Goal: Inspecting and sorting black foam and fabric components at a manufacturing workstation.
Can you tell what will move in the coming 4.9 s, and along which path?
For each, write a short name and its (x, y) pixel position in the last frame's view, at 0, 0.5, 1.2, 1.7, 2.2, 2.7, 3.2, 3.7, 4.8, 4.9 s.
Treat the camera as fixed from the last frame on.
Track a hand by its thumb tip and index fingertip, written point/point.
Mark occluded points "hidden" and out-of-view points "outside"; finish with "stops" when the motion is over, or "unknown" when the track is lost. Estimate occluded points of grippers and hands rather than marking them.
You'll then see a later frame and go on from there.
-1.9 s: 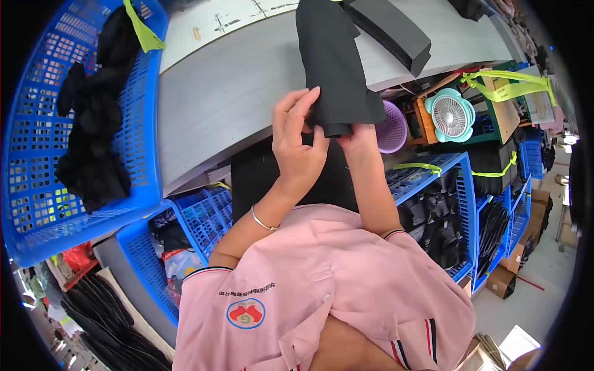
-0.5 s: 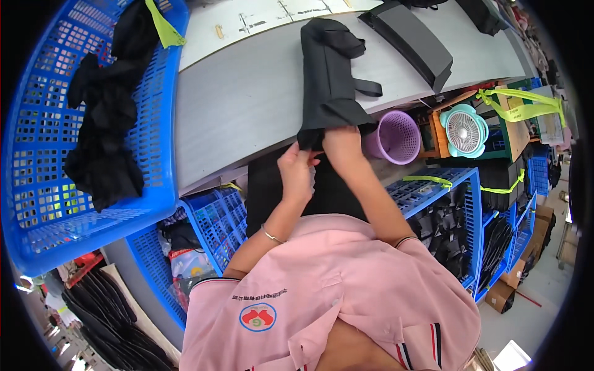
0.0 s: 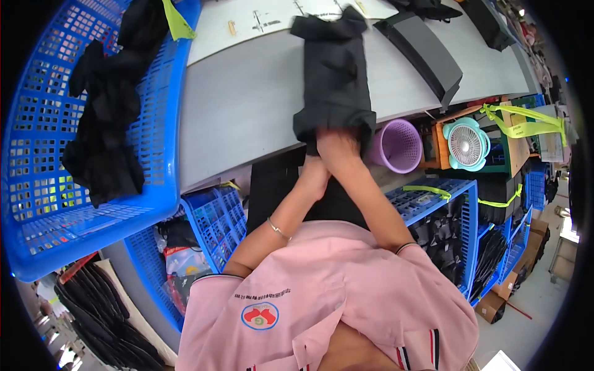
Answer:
black fabric sleeve with loop: (334, 79) (324, 81) (326, 94) (339, 107) (317, 138) (343, 168) (349, 164) (348, 171) (375, 181) (387, 183)
left hand: (337, 157)/(339, 148) (308, 121)/(300, 107) (345, 111)/(352, 92) (349, 95)/(347, 81) (288, 128)/(297, 120) (315, 156)/(326, 147) (327, 157)/(329, 147) (325, 159)/(332, 150) (348, 146)/(371, 155) (361, 152)/(376, 158)
right hand: (316, 125)/(318, 109) (308, 123)/(311, 116) (307, 140)/(311, 127) (316, 159)/(322, 154) (384, 180)/(382, 179) (367, 172)/(380, 147) (385, 166)/(393, 146) (379, 167)/(378, 149) (394, 196)/(392, 183) (404, 201)/(402, 192)

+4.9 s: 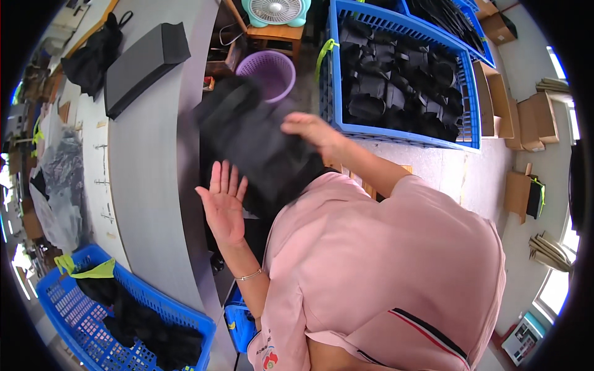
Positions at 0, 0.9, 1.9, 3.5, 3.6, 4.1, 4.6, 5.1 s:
black fabric sleeve with loop: hidden hidden (126, 239) (178, 202) (176, 203) (163, 245) (177, 237) (224, 237)
left hand: (196, 190)/(214, 165) (139, 274)/(139, 273) (137, 282)/(138, 273) (233, 225)/(225, 227) (233, 228)/(233, 225) (128, 244)/(135, 241) (143, 230)/(150, 219) (198, 251)/(203, 232)
right hand: (285, 128)/(278, 123) (323, 77)/(323, 68) (172, 244)/(137, 225) (140, 191)/(141, 191) (138, 188)/(141, 189) (206, 267)/(200, 262) (159, 220)/(155, 212) (189, 252)/(198, 253)

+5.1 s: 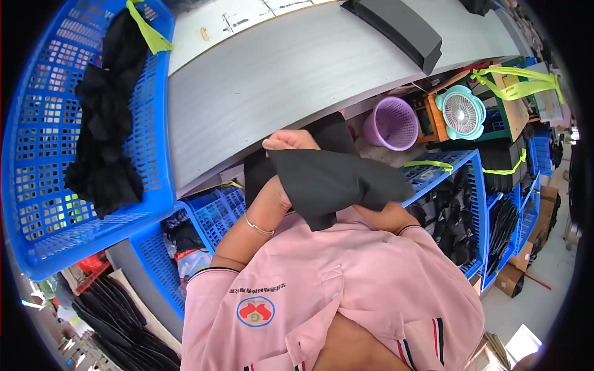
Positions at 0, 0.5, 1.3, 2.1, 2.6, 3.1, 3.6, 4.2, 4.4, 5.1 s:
black fabric sleeve with loop: (332, 183) (266, 170) (283, 144) (278, 80) (288, 77) (293, 68) (289, 60) stops
dark gray foam insert panel: hidden hidden hidden hidden hidden hidden hidden (400, 17) (401, 18) (362, 117)
left hand: (316, 167)/(345, 165) (335, 107)/(343, 98) (309, 127)/(318, 117) (273, 123)/(277, 118) (242, 82)/(259, 77) (279, 84)/(276, 70) (284, 89)/(262, 74) (270, 103)/(250, 86) (278, 117)/(267, 100) (349, 127)/(375, 136)
right hand: (264, 144)/(266, 154) (322, 131)/(315, 130) (336, 98)/(330, 81) (326, 34)/(325, 23) (310, 88)/(300, 85) (331, 76)/(319, 70) (322, 86)/(332, 74) (407, 42)/(413, 32) (409, 36)/(409, 30) (367, 163)/(367, 154)

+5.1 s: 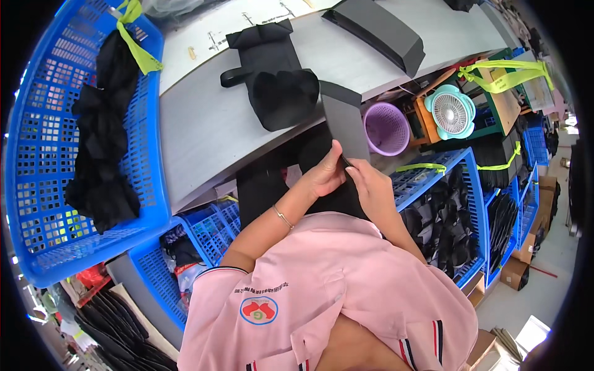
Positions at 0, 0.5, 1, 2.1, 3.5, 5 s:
black fabric sleeve with loop: (274, 74) (274, 74) (274, 74) (324, 91) (299, 98) (281, 97)
dark gray foam insert panel: (344, 125) (319, 150) (317, 158) hidden hidden hidden
left hand: (332, 137)/(361, 143) (322, 140)/(322, 119) (269, 121)/(260, 106) (319, 154)/(294, 110) (261, 149)/(259, 131) (280, 121)/(284, 104)
right hand: (352, 170)/(352, 161) (350, 179)/(362, 167) (328, 168)/(329, 149) (330, 95)/(319, 85) (302, 115)/(298, 109) (275, 158)/(278, 150)

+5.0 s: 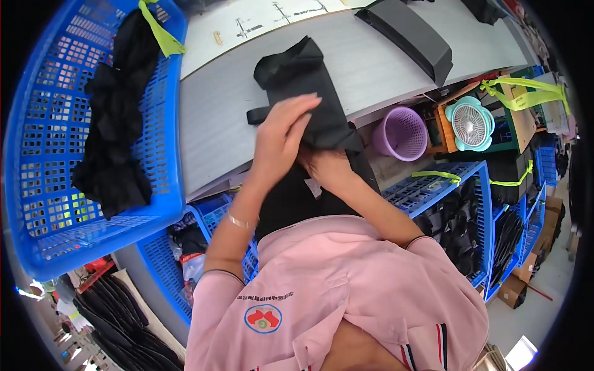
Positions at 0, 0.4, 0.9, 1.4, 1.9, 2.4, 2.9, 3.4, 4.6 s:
black fabric sleeve with loop: (308, 95) (304, 106) (292, 125) (337, 165) (335, 189) (371, 186) hidden hidden hidden
left hand: (310, 120)/(315, 103) (291, 84)/(277, 67) (285, 144)/(279, 134) (315, 170)/(317, 151) (331, 200)/(340, 177) (357, 205)/(358, 181) (327, 172)/(328, 158) (176, 74)/(162, 69) (243, 126)/(251, 97)
right hand: (297, 157)/(301, 148) (301, 163)/(302, 156) (310, 206)/(313, 197) (379, 178)/(374, 163) (398, 203)/(394, 196) (397, 220)/(392, 202) (492, 247)/(494, 241) (434, 201)/(442, 193) (276, 111)/(265, 92)

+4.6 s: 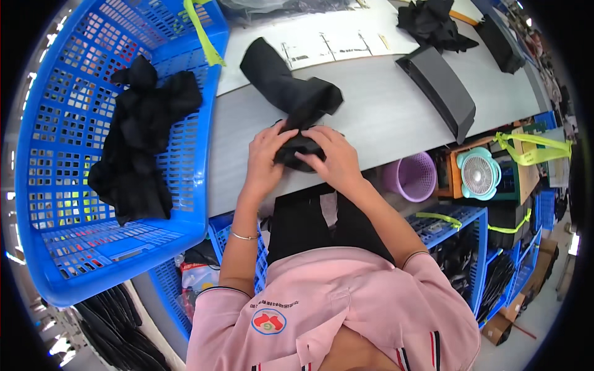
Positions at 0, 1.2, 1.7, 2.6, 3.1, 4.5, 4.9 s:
black fabric sleeve with loop: (299, 148) (378, 159) (375, 186) (393, 201) (343, 164) (324, 209) (330, 223)
left hand: (280, 158)/(294, 132) (378, 163)/(370, 146) (405, 212)/(412, 203) (387, 172)/(387, 171) (315, 107)/(321, 110) (340, 135)/(336, 127) (351, 162)/(343, 147)
right hand: (316, 152)/(311, 132) (384, 203)/(392, 186) (374, 196)/(374, 189) (390, 170)/(377, 170) (374, 204)/(377, 205) (373, 207)/(390, 186) (374, 200)/(378, 190)

